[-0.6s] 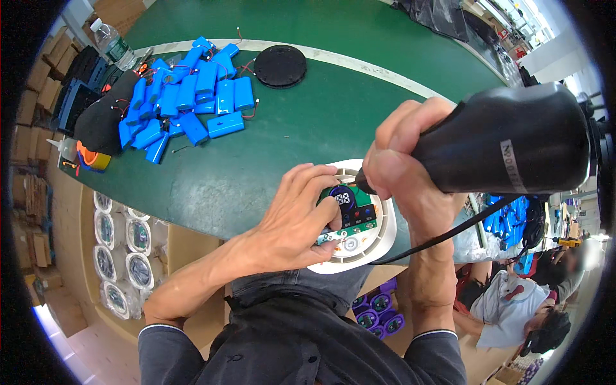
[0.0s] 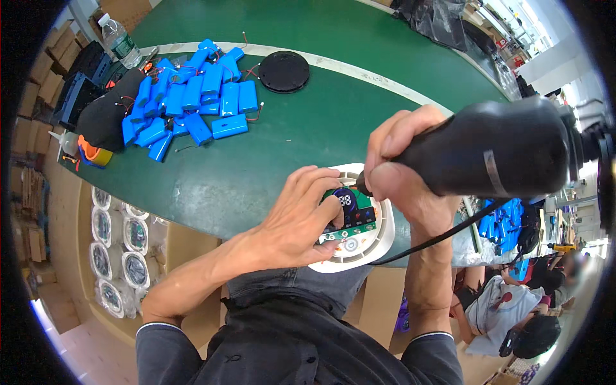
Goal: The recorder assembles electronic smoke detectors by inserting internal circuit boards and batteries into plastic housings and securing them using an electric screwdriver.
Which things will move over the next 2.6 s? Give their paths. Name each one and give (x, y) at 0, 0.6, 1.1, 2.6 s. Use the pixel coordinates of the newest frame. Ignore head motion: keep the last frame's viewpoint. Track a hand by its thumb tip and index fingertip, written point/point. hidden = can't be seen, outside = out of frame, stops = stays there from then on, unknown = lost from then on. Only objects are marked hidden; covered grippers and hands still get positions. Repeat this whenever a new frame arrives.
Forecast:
black electric screwdriver: (476, 154) (457, 121) (475, 140) (515, 211)
white plastic housing with green circuit board: (350, 218) (351, 219) (353, 219) (326, 208)
left hand: (331, 243)/(335, 218) (336, 243)/(342, 218) (336, 243)/(339, 220) (303, 214)/(344, 189)
right hand: (370, 171)/(392, 147) (354, 154)/(368, 132) (363, 156)/(386, 141) (480, 204)/(490, 179)

